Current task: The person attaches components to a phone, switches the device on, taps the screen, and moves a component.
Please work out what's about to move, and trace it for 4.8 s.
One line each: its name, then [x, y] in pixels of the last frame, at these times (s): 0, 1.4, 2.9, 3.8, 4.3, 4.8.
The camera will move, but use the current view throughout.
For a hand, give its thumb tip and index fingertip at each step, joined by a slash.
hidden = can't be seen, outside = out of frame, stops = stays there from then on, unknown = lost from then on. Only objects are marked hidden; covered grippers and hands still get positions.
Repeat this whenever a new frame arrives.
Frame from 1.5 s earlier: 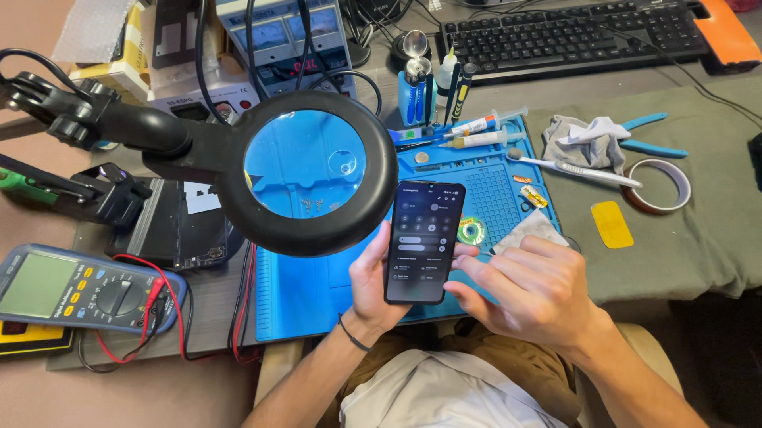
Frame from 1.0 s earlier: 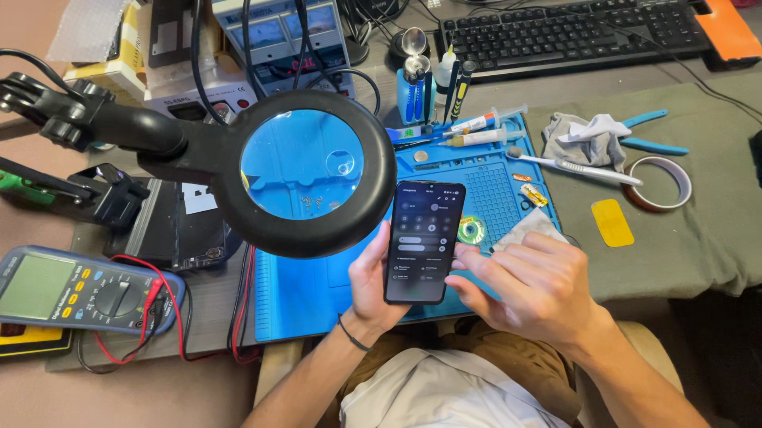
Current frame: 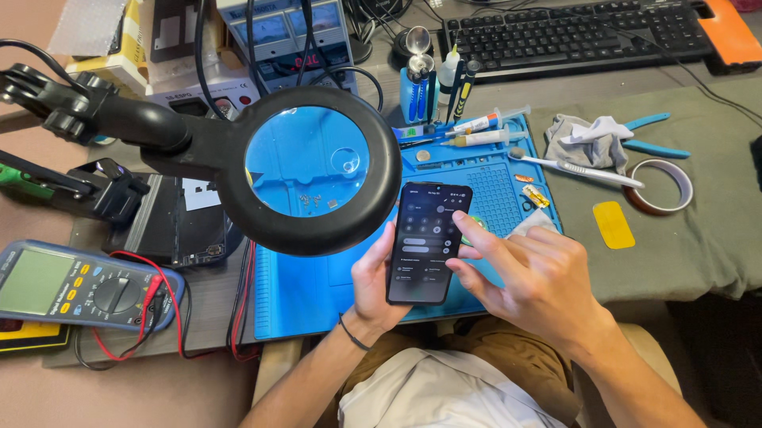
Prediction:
left hand: [392, 230]/[432, 214] [393, 230]/[432, 212] [392, 227]/[460, 226] stops
right hand: [454, 262]/[461, 224] [457, 258]/[461, 224] [452, 293]/[469, 276] [435, 344]/[446, 303] [435, 343]/[444, 301] [434, 350]/[434, 301]

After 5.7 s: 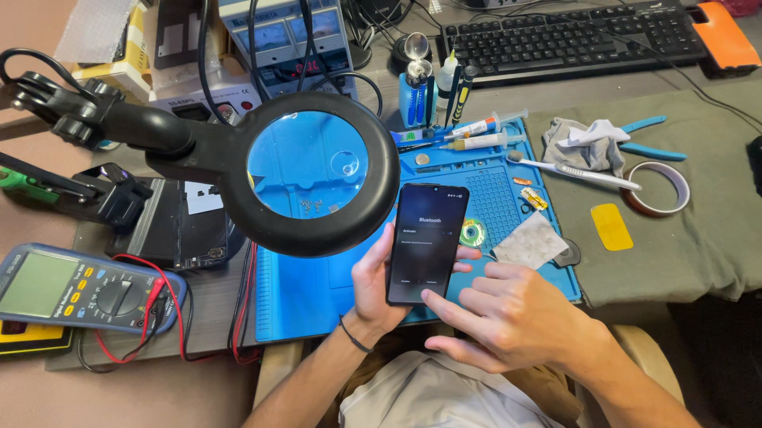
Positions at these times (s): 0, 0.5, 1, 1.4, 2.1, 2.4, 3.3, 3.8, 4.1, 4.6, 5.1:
black smartphone: [427, 244] [427, 244] [427, 244] [428, 244] [427, 244] [428, 245] [428, 244] [418, 233] stops
left hand: [390, 227]/[461, 232] [390, 228]/[461, 233] [389, 227]/[461, 233] [390, 228]/[461, 232] [389, 227]/[459, 230] [390, 228]/[460, 230] [389, 227]/[460, 229] [386, 227]/[445, 220] [387, 228]/[445, 225] [388, 228]/[441, 221] [389, 228]/[440, 220]
right hand: [429, 353]/[430, 306] [429, 352]/[429, 306] [430, 350]/[429, 304] [431, 350]/[430, 304] [430, 354]/[427, 307] [429, 354]/[432, 309] [429, 350]/[437, 310] [440, 309]/[413, 306] [427, 311]/[404, 307] [421, 309]/[402, 303] [421, 311]/[403, 304]

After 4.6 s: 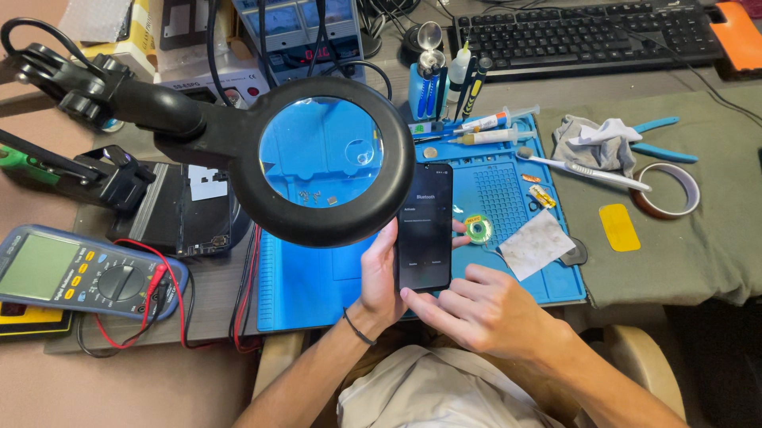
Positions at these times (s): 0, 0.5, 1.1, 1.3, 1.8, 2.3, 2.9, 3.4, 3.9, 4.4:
right hand: [427, 305]/[408, 298] [427, 306]/[409, 299] [424, 308]/[407, 300] [422, 307]/[405, 300] [418, 308]/[402, 294] [405, 307]/[432, 309] [407, 301]/[428, 305] [416, 307]/[418, 303] [421, 305]/[413, 300] [413, 310]/[414, 303]

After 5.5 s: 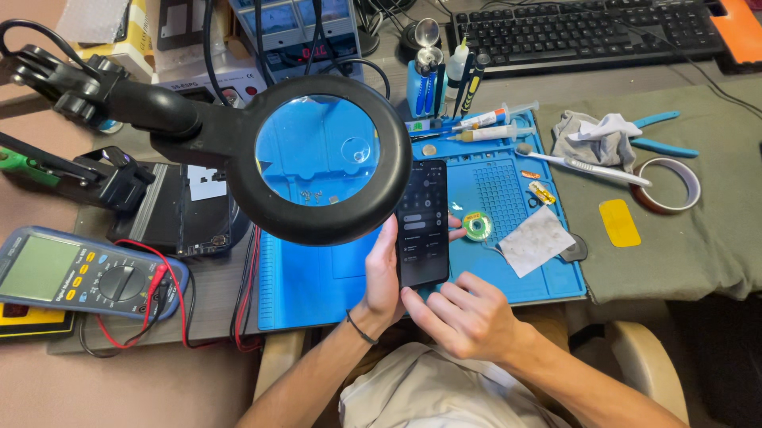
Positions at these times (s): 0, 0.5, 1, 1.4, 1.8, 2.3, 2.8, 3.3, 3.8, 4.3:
black smartphone: [421, 225] [423, 224] [446, 243] [448, 245] [445, 243] [442, 241] [442, 241] [441, 240] [434, 235] [434, 235]
left hand: [392, 219]/[450, 220] [393, 220]/[448, 216] [411, 229]/[451, 214] [415, 232]/[453, 219] [409, 228]/[451, 211] [407, 226]/[448, 209] [406, 225]/[445, 208] [404, 225]/[445, 208] [397, 219]/[465, 225] [397, 219]/[466, 227]
right hand: [424, 315]/[409, 299] [417, 311]/[408, 299] [464, 258]/[469, 228] [461, 265]/[471, 228] [479, 258]/[492, 228] [486, 257]/[490, 256] [480, 262]/[483, 255] [477, 271]/[476, 257] [442, 341]/[458, 316] [439, 342]/[455, 314]

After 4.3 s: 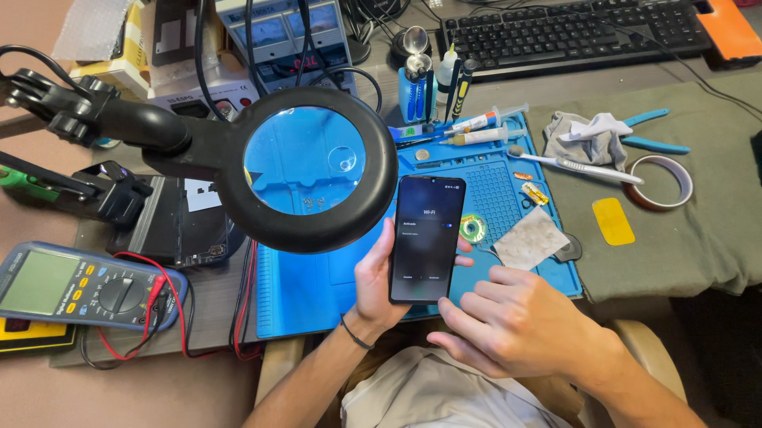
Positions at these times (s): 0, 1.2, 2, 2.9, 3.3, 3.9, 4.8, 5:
left hand: [389, 224]/[458, 229] [389, 225]/[458, 233] [390, 225]/[456, 228] [390, 226]/[456, 230] [397, 231]/[440, 211] [399, 231]/[440, 214] [389, 225]/[453, 226] [390, 224]/[451, 221]
right hand: [433, 345]/[448, 316] [435, 322]/[442, 296] [436, 318]/[443, 293] [432, 325]/[442, 296] [470, 256]/[479, 221] [475, 258]/[486, 256] [430, 333]/[438, 308] [434, 342]/[437, 312]

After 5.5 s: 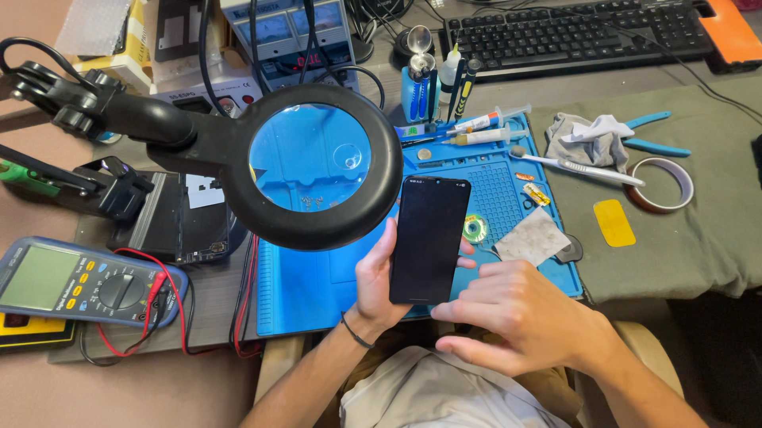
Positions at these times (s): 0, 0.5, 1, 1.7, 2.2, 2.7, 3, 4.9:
black smartphone: [429, 240] [431, 242] [436, 242] [439, 257] [462, 248] [474, 290] [471, 315] [431, 350]
left hand: [392, 224]/[453, 218] [393, 224]/[453, 216] [409, 229]/[451, 220] [399, 236]/[474, 242] [443, 272]/[469, 249] [505, 355]/[489, 282] [510, 384]/[481, 318] unknown
right hand: [441, 350]/[439, 326] [445, 361]/[440, 335] [482, 293]/[485, 299] [482, 336]/[482, 320] [509, 305]/[512, 293] [523, 368]/[517, 229] [520, 393]/[544, 261] [555, 355]/[533, 339]

